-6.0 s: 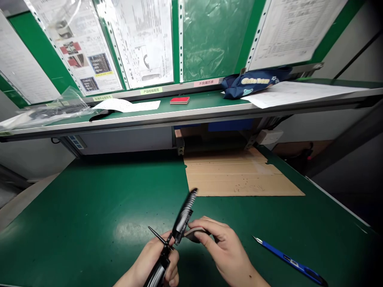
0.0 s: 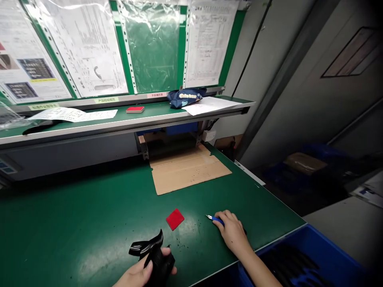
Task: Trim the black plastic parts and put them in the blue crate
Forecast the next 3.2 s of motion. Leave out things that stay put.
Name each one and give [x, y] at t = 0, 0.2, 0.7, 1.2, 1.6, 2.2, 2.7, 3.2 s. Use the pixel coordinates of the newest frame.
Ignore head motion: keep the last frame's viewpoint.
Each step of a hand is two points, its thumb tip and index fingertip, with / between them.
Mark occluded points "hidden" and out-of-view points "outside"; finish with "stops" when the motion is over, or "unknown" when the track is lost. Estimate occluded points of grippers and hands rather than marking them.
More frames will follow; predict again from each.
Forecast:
blue craft knife: [219, 221] [208, 218] [206, 233] [202, 229] [201, 235] [203, 243] [206, 238] [204, 238]
large curved black plastic parts: [159, 265] [162, 269] [162, 281] outside outside [154, 281] [156, 284] [158, 285]
left hand: [151, 257]/[166, 253] [161, 252]/[170, 272] [163, 264]/outside [165, 270]/[173, 282] [166, 279]/[170, 285] [153, 261]/[158, 249] [156, 262]/[163, 255] [158, 265]/[162, 257]
right hand: [215, 218]/[215, 219] [209, 218]/[204, 219] [183, 248]/[175, 251] [168, 269]/[181, 262] [168, 278]/[181, 273] [169, 279]/[173, 263] [166, 273]/[178, 263] [166, 275]/[175, 266]

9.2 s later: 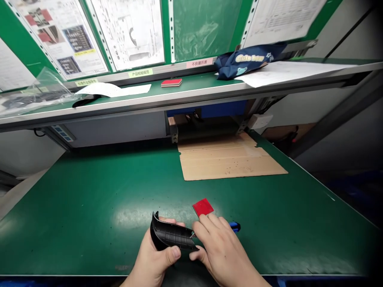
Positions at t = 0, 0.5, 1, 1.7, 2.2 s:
blue craft knife: [233, 227] [230, 230] [195, 236] [212, 233] [226, 228]
large curved black plastic parts: [171, 235] [174, 239] [173, 236] [168, 222] [170, 226]
left hand: [177, 249]/[171, 222] [180, 252]/[175, 228] [174, 246]/[169, 223] [171, 227]/[168, 210] [172, 230]/[168, 210]
right hand: [188, 246]/[197, 238] [189, 246]/[200, 250] [195, 253]/[197, 246] [186, 248]/[186, 252] [185, 258]/[190, 237]

